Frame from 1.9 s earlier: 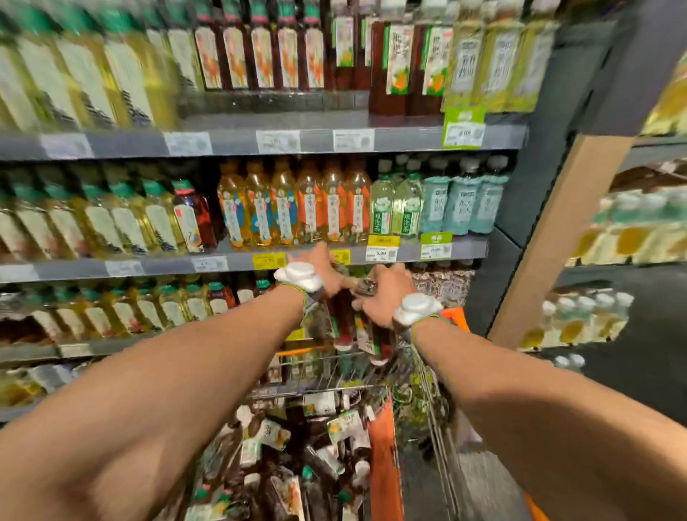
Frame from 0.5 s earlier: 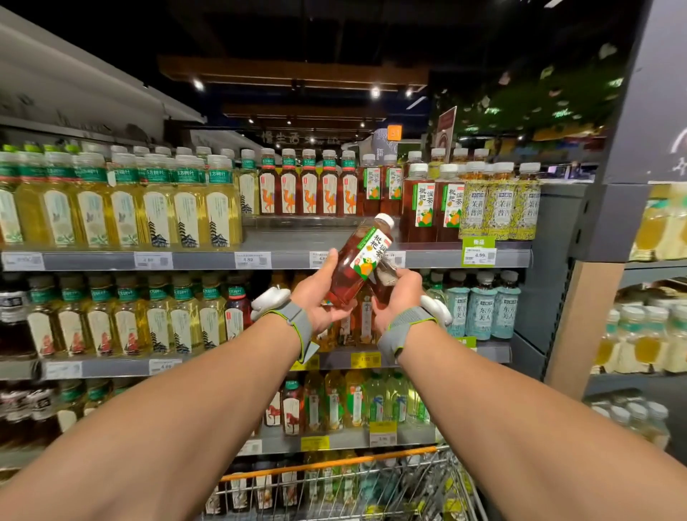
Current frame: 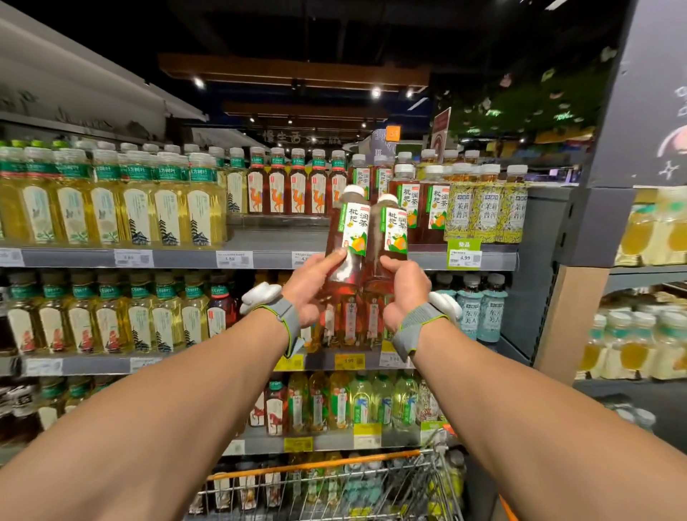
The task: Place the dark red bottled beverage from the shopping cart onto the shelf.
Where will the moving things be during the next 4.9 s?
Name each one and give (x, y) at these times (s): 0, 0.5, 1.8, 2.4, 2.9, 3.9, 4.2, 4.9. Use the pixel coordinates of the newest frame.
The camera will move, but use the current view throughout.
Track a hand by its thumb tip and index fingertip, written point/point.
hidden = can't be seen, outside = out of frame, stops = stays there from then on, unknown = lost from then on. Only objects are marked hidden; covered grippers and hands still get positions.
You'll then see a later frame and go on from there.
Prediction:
dark red tea bottle with white cap: (349, 242) (352, 237) (374, 206) stops
dark red tea bottle with white cap: (389, 242) (391, 236) (441, 199) (448, 200) (446, 197) (437, 204) stops
left hand: (346, 251)/(344, 261) (355, 242)/(347, 248) (382, 203)/(356, 201) (382, 208)/(345, 184) (405, 204)/(407, 169) (397, 209)/(406, 176) (398, 207)/(406, 178) (377, 232)/(384, 216)
right hand: (376, 265)/(380, 260) (365, 241)/(388, 262) (426, 203)/(462, 206) (430, 205)/(467, 208) (430, 200)/(466, 198) (419, 212)/(455, 206) (421, 215)/(451, 206) (404, 233)/(416, 236)

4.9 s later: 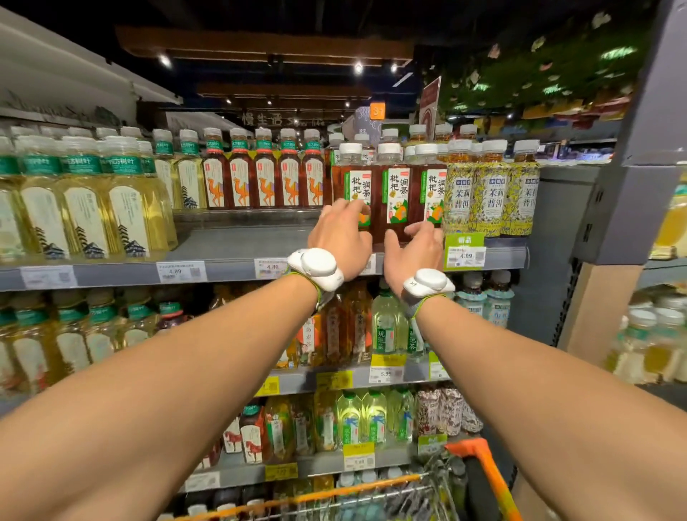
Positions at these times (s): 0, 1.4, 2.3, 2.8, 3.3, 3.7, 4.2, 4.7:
dark red tea bottle with white cap: hidden hidden outside outside outside outside (293, 467) (287, 375)
dark red tea bottle with white cap: hidden hidden outside outside outside (293, 500) (360, 420) (334, 355)
left hand: (359, 230)/(366, 209) outside outside outside outside outside/(248, 517) (326, 456)/(277, 416) (307, 339)/(253, 334)
right hand: (392, 229)/(407, 232) outside outside outside outside outside (351, 466)/(380, 453) (308, 412)/(357, 371)

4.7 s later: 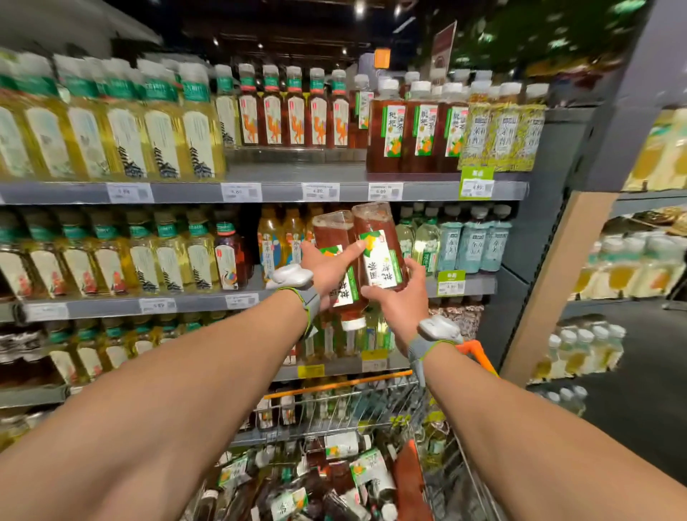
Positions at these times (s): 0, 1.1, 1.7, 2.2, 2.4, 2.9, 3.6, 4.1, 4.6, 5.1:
dark red tea bottle with white cap: (341, 269) (356, 201) (334, 209) (313, 221) (312, 224) (332, 215) (400, 175) (388, 116) stops
dark red tea bottle with white cap: (380, 250) (403, 220) (385, 225) (359, 220) (351, 224) (377, 218) (432, 191) (434, 139) (438, 123) (431, 122)
left hand: (362, 236)/(309, 242) (344, 220)/(357, 183) (329, 215)/(331, 187) (320, 188)/(347, 205) (313, 199)/(337, 212) (345, 198)/(357, 209) (406, 157)/(410, 168) (399, 113)/(374, 97) (399, 108)/(375, 91) (403, 114)/(383, 101)
right hand: (362, 289)/(397, 262) (392, 254)/(385, 230) (389, 215)/(392, 196) (364, 195)/(343, 207) (358, 205)/(337, 209) (374, 211)/(360, 213) (417, 160)/(422, 175) (422, 119)/(438, 135) (427, 103)/(448, 107) (415, 107)/(443, 107)

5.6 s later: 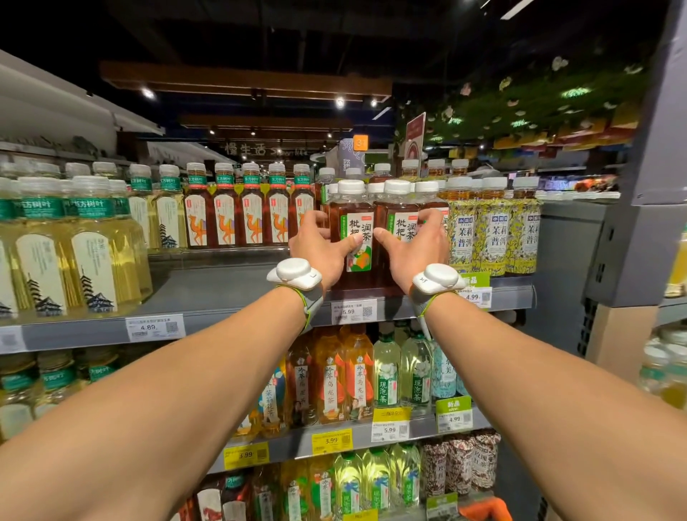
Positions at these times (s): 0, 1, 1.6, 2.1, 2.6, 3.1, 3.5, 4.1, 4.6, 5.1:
left hand: (360, 234)/(327, 215) (355, 257)/(340, 246) (357, 265)/(331, 248) (354, 259)/(333, 251) (357, 240)/(304, 226) (343, 303)/(346, 329) (211, 471)/(220, 493) outside outside outside
right hand: (375, 227)/(417, 218) (405, 236)/(452, 229) (405, 237)/(450, 229) (405, 238)/(449, 230) (420, 247)/(451, 247) (383, 291)/(404, 294) (270, 453)/(298, 450) outside outside outside

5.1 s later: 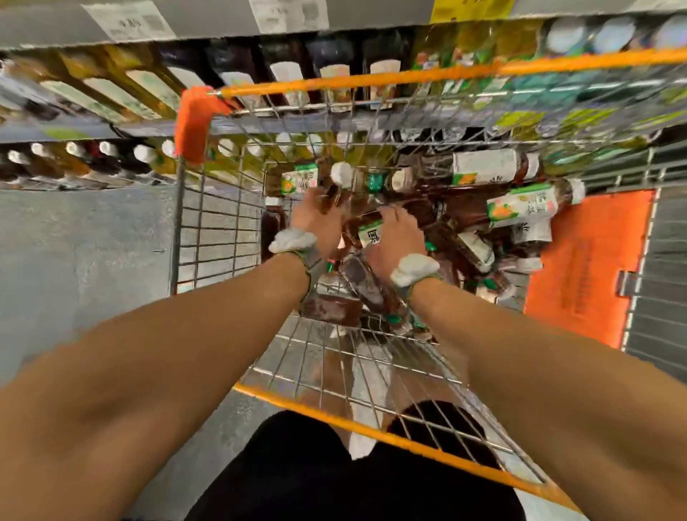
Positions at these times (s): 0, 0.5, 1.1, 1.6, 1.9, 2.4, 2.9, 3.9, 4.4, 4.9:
dark red tea bottle with white cap: (307, 178) (311, 176) (323, 179) (438, 134) outside hidden hidden hidden hidden hidden
dark red tea bottle with white cap: (376, 231) (375, 228) (395, 237) (524, 160) outside hidden hidden hidden hidden hidden
left hand: (333, 206)/(326, 193) (328, 200)/(317, 157) (343, 201)/(324, 166) (461, 134)/(430, 97) outside unknown
right hand: (369, 245)/(383, 210) (376, 247)/(375, 203) (379, 248)/(418, 217) (497, 161)/(585, 141) outside unknown

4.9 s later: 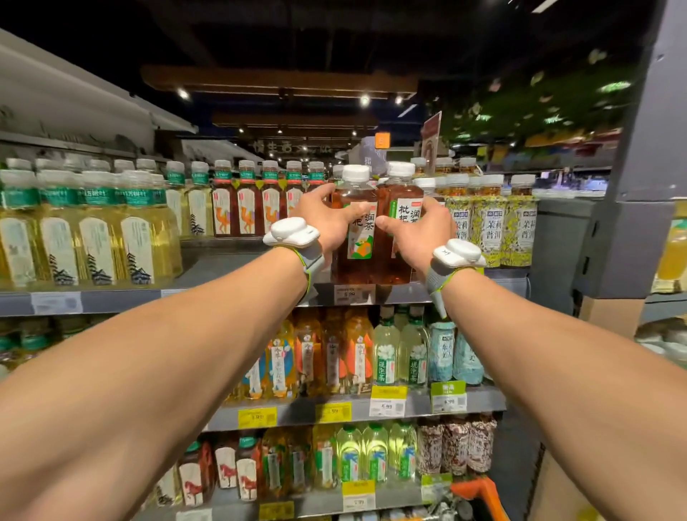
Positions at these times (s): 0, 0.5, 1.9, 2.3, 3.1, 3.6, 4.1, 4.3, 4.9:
left hand: (370, 202)/(335, 184) (366, 196)/(329, 180) (346, 230)/(327, 225) (343, 235)/(336, 238) (333, 244)/(327, 240) (295, 375)/(301, 388) outside outside outside
right hand: (374, 214)/(404, 208) (374, 213)/(406, 196) (375, 227)/(404, 219) (381, 229)/(403, 232) (394, 251)/(397, 258) (333, 370)/(335, 380) (243, 512)/outside outside outside

